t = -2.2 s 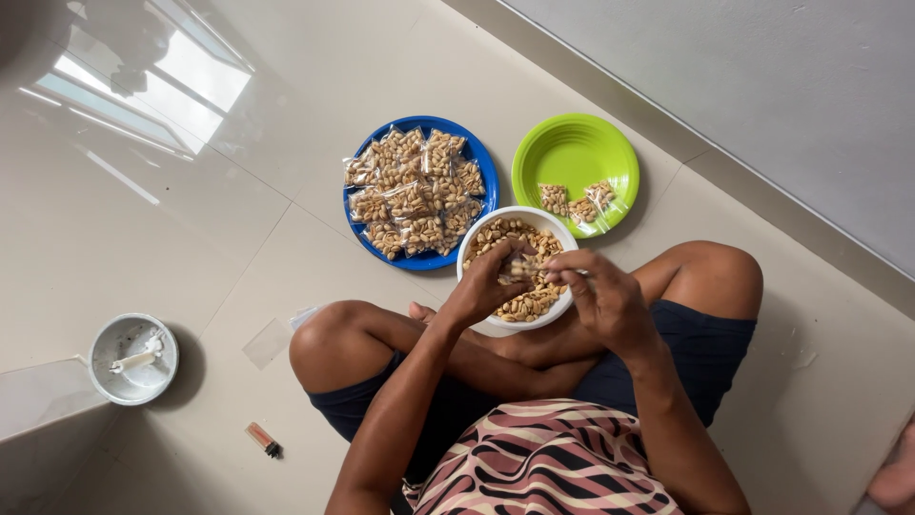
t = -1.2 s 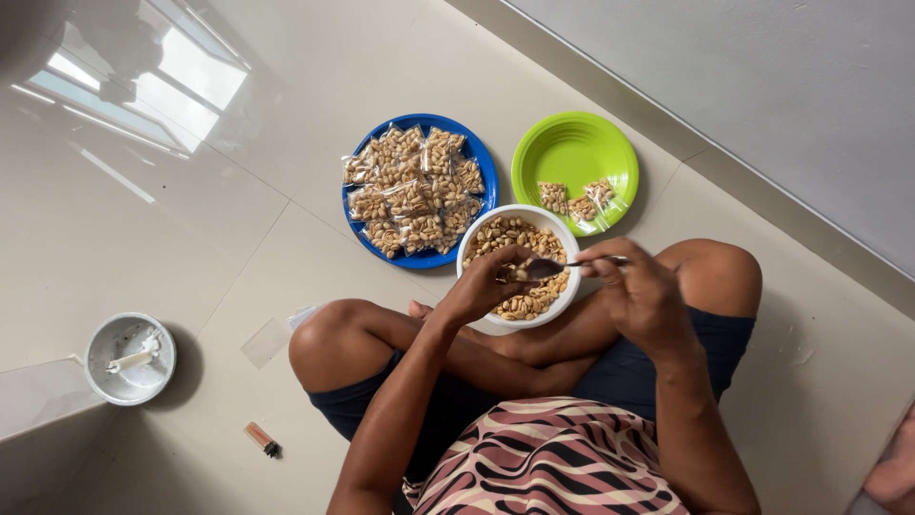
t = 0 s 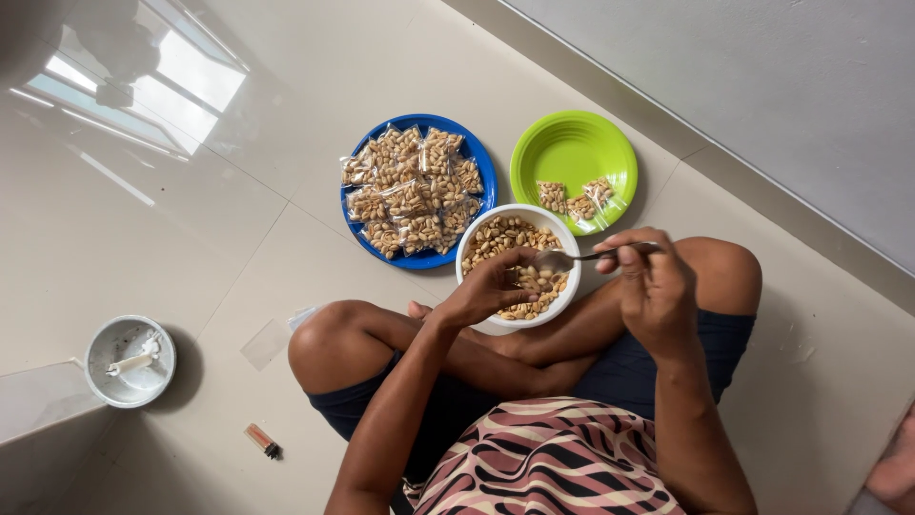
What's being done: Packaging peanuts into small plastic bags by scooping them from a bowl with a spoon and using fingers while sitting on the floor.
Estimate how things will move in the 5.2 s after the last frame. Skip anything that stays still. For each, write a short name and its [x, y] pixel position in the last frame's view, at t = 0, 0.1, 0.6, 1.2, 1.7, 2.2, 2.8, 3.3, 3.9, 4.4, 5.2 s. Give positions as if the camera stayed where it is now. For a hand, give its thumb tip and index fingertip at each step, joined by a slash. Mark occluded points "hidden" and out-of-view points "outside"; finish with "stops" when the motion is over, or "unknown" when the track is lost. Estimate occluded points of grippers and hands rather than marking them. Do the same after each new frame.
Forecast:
metal spoon: [592, 256] [584, 258] [617, 241] [570, 252] [619, 235] [542, 268] [573, 250] [564, 261] [569, 252] stops
small clear plastic peanut bag: [526, 278] [527, 277] [517, 261] [499, 240] [501, 267] [511, 274] [504, 255] [500, 251] [516, 266] [514, 276] [526, 282]
left hand: [537, 298]/[545, 260] [535, 299]/[541, 260] [522, 282]/[524, 246] [498, 261]/[497, 232] [503, 287]/[501, 255] [519, 294]/[517, 261] [516, 279]/[512, 248] [512, 269]/[511, 244] [529, 286]/[523, 255] [524, 264]/[516, 264] [527, 273]/[523, 268]
right hand: [625, 243]/[609, 247] [610, 248]/[594, 250] [681, 240]/[656, 231] [601, 240]/[586, 239] [667, 225]/[652, 220] [571, 260]/[557, 259] [653, 256]/[630, 244] [602, 244]/[598, 237] [526, 256]/[528, 253] [531, 255]/[523, 252] [505, 299]/[507, 294]

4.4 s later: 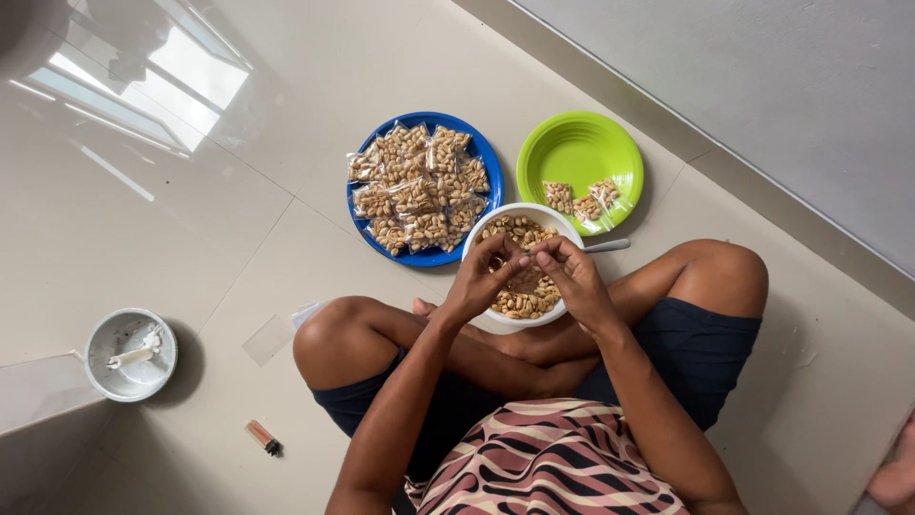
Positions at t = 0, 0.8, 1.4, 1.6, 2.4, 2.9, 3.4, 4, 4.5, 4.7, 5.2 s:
left hand: [533, 262]/[524, 263] [535, 271]/[531, 266] [533, 258]/[510, 249] [523, 249]/[506, 227] [528, 265]/[522, 257] [535, 266]/[528, 260] [536, 276]/[532, 270] [534, 267]/[528, 261] [536, 273]/[526, 266] [536, 273]/[529, 266] [538, 272]/[540, 262]
right hand: [539, 253]/[531, 250] [513, 297]/[514, 292] [495, 289]/[510, 233] [509, 284]/[506, 259] [509, 295]/[504, 288] [534, 262]/[537, 261] [531, 262]/[534, 254] [528, 266]/[533, 255] [527, 277]/[524, 253] [528, 280]/[531, 263] [537, 270]/[541, 260]

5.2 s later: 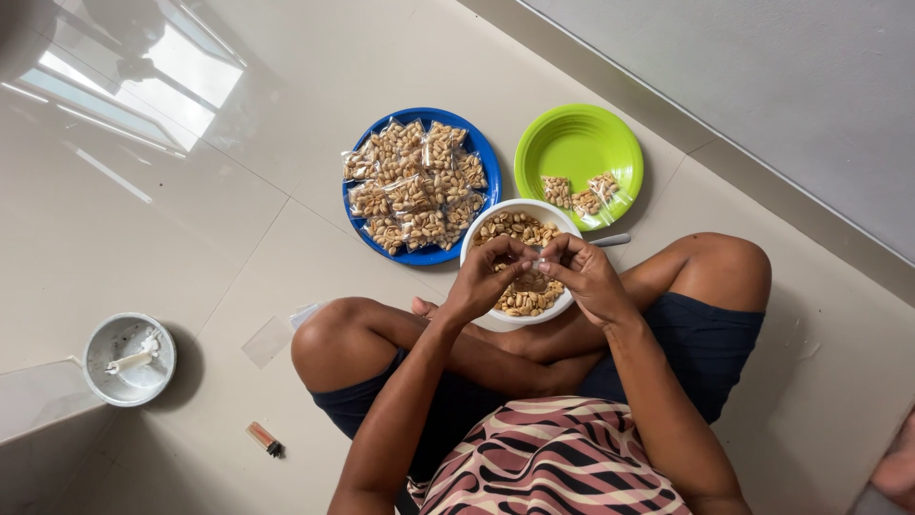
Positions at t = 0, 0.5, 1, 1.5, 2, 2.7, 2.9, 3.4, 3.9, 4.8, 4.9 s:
small clear plastic peanut bag: [529, 278] [523, 275] [529, 275] [511, 234] [528, 266] [525, 272] stops
left hand: [537, 268]/[540, 258] [530, 268]/[527, 237] [532, 268]/[526, 235] [504, 236]/[497, 219] [526, 251]/[516, 222] [525, 256]/[521, 254] [524, 255]/[519, 254] [538, 268]/[530, 254] [535, 269]/[531, 262] [532, 265]/[526, 261] [530, 261]/[525, 257]
right hand: [536, 266]/[540, 256] [527, 273]/[527, 256] [513, 288]/[504, 282] [516, 278]/[523, 236] [514, 281]/[513, 244] [524, 293]/[514, 271] [518, 291]/[510, 270] [537, 264]/[535, 260] [532, 268]/[533, 247] [509, 293]/[504, 286] [505, 299]/[504, 273]

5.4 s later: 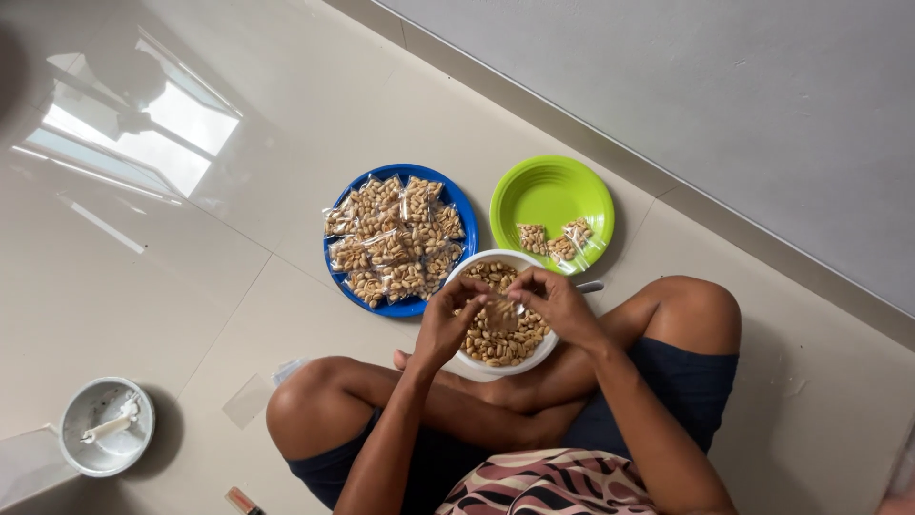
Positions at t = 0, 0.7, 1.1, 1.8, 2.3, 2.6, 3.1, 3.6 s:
small clear plastic peanut bag: [499, 310] [532, 242] stops
small clear plastic bag: hidden hidden hidden hidden hidden [247, 409] [342, 266] [457, 286]
left hand: [488, 301]/[488, 290] [464, 284]/[464, 271] [461, 286]/[460, 273] [225, 363]/[216, 352] [314, 416]/[295, 421] [256, 420]/[252, 422] [339, 283]/[341, 281] [457, 280]/[455, 290]
right hand: [508, 293]/[509, 289] [544, 241]/[543, 236] [552, 249]/[546, 238] [635, 262]/[628, 249] [635, 261]/[627, 254] [630, 268]/[625, 259] [631, 264]/[625, 254] [540, 295]/[541, 280]

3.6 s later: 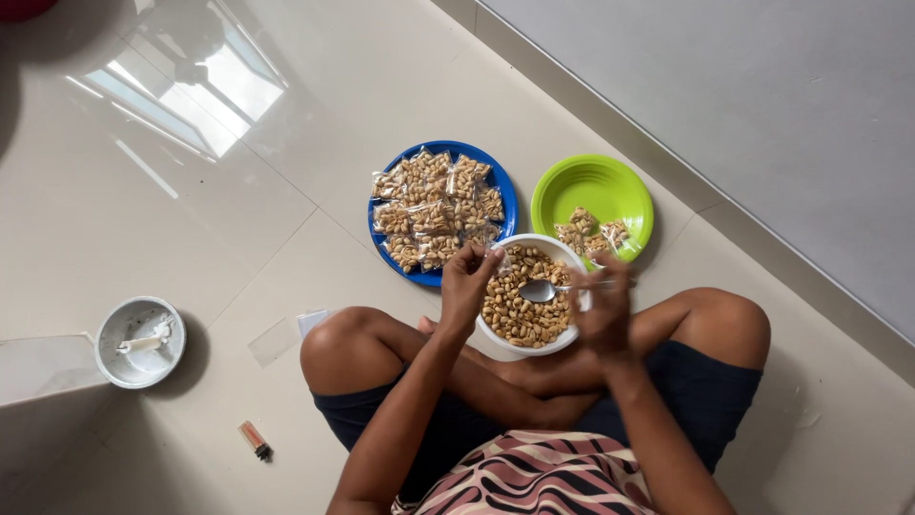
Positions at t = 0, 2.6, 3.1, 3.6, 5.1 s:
small clear plastic bag: [500, 257] [567, 275] [555, 291] [567, 286] [547, 282]
right hand: [577, 280]/[582, 264] [584, 280]/[587, 280] [581, 283]/[578, 277] [586, 281]/[582, 276] [543, 292]/[543, 287]

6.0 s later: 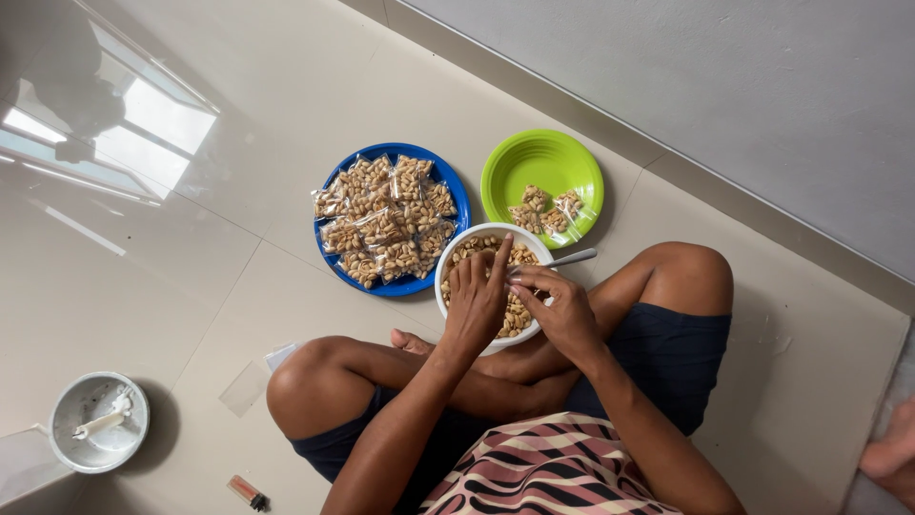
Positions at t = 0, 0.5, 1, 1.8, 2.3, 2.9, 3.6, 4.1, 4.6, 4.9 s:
metal spoon: [549, 265] [549, 265] [549, 265] [549, 265] [538, 274] [541, 294] [576, 275] [561, 274] [515, 302] [495, 311]
small clear plastic bag: [510, 276] [511, 280] [510, 278] [498, 285] [482, 281] [478, 278] [474, 276] [501, 283] stops
left hand: [501, 289]/[507, 238] [504, 291]/[513, 237] [511, 292]/[519, 257] [521, 290]/[510, 278] [512, 279]/[497, 275] [507, 276]/[490, 273] [489, 275]/[476, 270] [499, 294]/[494, 278] [517, 292]/[501, 274] [528, 294]/[511, 275]
right hand: [515, 287]/[510, 280] [512, 294]/[503, 287] [513, 300]/[496, 291] [526, 295]/[513, 277] [567, 263]/[567, 251] [578, 271]/[560, 281] [641, 250]/[616, 255] [629, 247]/[600, 253] [563, 286]/[546, 281] [548, 297]/[534, 294]

